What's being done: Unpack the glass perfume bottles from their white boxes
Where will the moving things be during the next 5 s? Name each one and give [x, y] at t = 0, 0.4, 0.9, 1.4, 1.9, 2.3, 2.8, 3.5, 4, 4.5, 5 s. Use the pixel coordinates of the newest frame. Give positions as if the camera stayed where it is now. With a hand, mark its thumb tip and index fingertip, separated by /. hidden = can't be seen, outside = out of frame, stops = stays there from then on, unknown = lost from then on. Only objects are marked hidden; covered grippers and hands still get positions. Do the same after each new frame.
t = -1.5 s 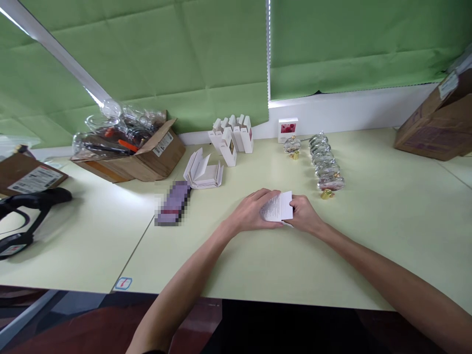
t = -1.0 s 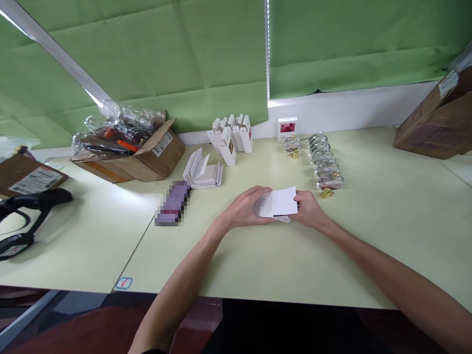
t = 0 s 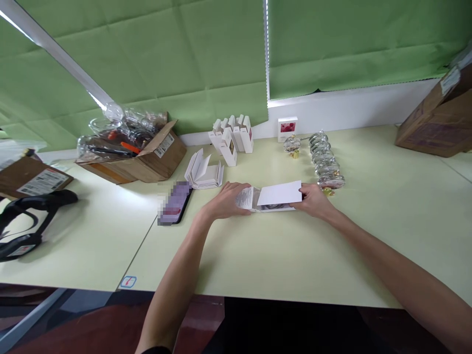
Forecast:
white cardboard insert: [280, 195] [277, 192] [271, 197] [274, 195] [275, 196] [276, 195] [274, 195] [273, 190] stops
glass perfume bottle with gold cap: [273, 206] [277, 204] [303, 203] [335, 202] [339, 200] stops
left hand: [250, 215]/[251, 189] [270, 201]/[274, 193] [261, 194]/[266, 191] [260, 192]/[264, 191] [259, 191]/[264, 189] [259, 191]/[263, 189] [258, 191]/[262, 188] stops
right hand: [291, 202]/[301, 205] [289, 202]/[290, 207] unknown

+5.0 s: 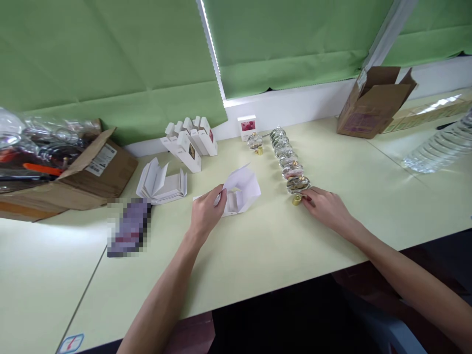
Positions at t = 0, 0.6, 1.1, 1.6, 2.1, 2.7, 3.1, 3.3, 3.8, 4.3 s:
white cardboard insert: [240, 190] [235, 192] [235, 189] [227, 184] [201, 182] [173, 179] [154, 177] [143, 177] [137, 176] [150, 172]
left hand: [224, 192]/[226, 190] [219, 191]/[224, 188] [203, 181]/[207, 179] [219, 183]/[220, 186] unknown
right hand: [306, 198]/[300, 196] [253, 204]/[252, 190] [261, 188]/[262, 181] [256, 185]/[256, 175] [255, 193]/[254, 190] [257, 198]/[256, 198] [258, 199]/[256, 199] [258, 200]/[257, 200] [257, 203]/[255, 204] [256, 205]/[256, 207]

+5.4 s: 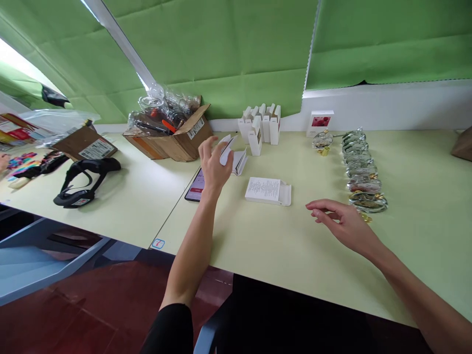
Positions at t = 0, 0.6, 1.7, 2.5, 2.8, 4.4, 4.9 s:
white perfume box: [263, 190] [285, 181] [311, 199] [311, 201] [312, 198] [260, 140] [259, 140]
left hand: [233, 153]/[229, 145] [291, 196]/[282, 164] [313, 211]/[307, 179] [311, 212]/[314, 189] [313, 211]/[308, 181] [271, 152]/[260, 160] [301, 141]/[303, 133]
right hand: [313, 210]/[306, 210] [309, 215]/[301, 199] [317, 209]/[311, 189] [321, 207]/[312, 192] [315, 207]/[315, 188] [303, 230]/[295, 226] [301, 233]/[297, 235]

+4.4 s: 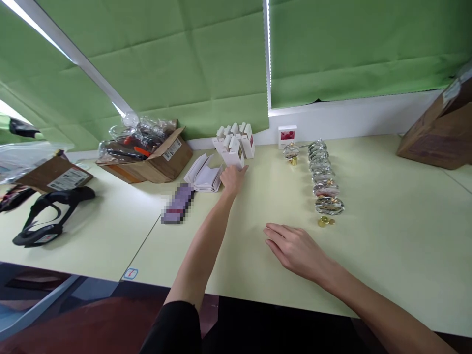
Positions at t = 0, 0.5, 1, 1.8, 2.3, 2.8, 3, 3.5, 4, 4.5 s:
white perfume box with red picture: [288, 136] [288, 136] [286, 132] [264, 153] [282, 211] [279, 218] [280, 222] [277, 228] [274, 220] [272, 215]
left hand: [247, 167]/[237, 174] [271, 154]/[273, 147] [282, 136]/[283, 128] [263, 154]/[258, 151] [290, 226]/[278, 211] [290, 241]/[279, 205] [292, 243]/[282, 207] [285, 244]/[281, 213] [280, 242]/[278, 207] [278, 238]/[276, 203]
right hand: [270, 241]/[265, 238] [270, 244]/[268, 247] [276, 232]/[270, 231] [280, 225]/[273, 219] [282, 210]/[274, 206] [280, 218]/[273, 218] [282, 219]/[274, 217] [281, 228]/[271, 218] [287, 219]/[275, 212] [288, 209]/[288, 196]

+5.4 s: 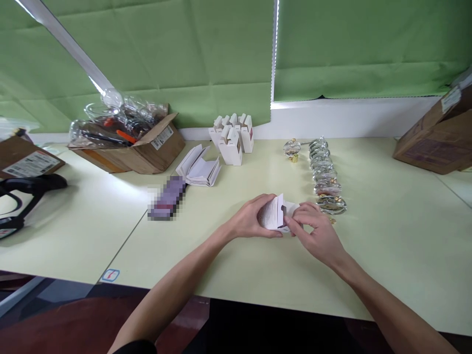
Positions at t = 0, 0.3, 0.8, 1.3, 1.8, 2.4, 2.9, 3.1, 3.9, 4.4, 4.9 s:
white perfume box with red picture: [273, 213] [270, 213] [272, 219] [273, 223] [275, 227] [273, 228] [271, 228] [269, 229] [254, 214] [244, 211] [235, 207]
white cardboard insert: hidden hidden hidden hidden [290, 225] [289, 225] [287, 226] [288, 227] [277, 212] [268, 211] [261, 209]
left hand: [282, 238]/[279, 200] [278, 234]/[279, 202] [283, 243]/[282, 207] [283, 247]/[283, 211] [284, 249]/[285, 216] [282, 249]/[286, 215] [281, 249]/[284, 217] [281, 248]/[285, 217] [267, 231]/[270, 203] [253, 227]/[258, 204] [241, 222]/[248, 197]
right hand: [287, 218]/[295, 236] [283, 225]/[283, 227] [288, 223]/[281, 213] [288, 228]/[284, 230] [281, 234]/[284, 238] [280, 234]/[282, 238] [279, 232]/[279, 237] [277, 233]/[279, 238] [280, 217]/[285, 223] [281, 217]/[279, 219] [284, 215]/[284, 221]

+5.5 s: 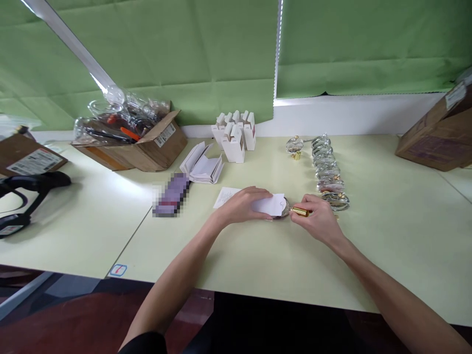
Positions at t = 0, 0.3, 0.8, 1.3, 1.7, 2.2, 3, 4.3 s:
white cardboard insert: [268, 205] [264, 201] [253, 192] stops
left hand: [272, 219]/[274, 199] [268, 213]/[269, 195] [295, 230]/[292, 210] [287, 215]/[286, 208] [282, 210]/[283, 201] [283, 209]/[284, 203] [282, 208]/[285, 200] [290, 219]/[286, 193]
right hand: [294, 210]/[294, 219] [296, 208]/[303, 219] [299, 208]/[300, 214] [300, 200]/[311, 210] [307, 217]/[303, 221] [290, 203]/[294, 197] [292, 222]/[285, 225] [299, 214]/[298, 213]

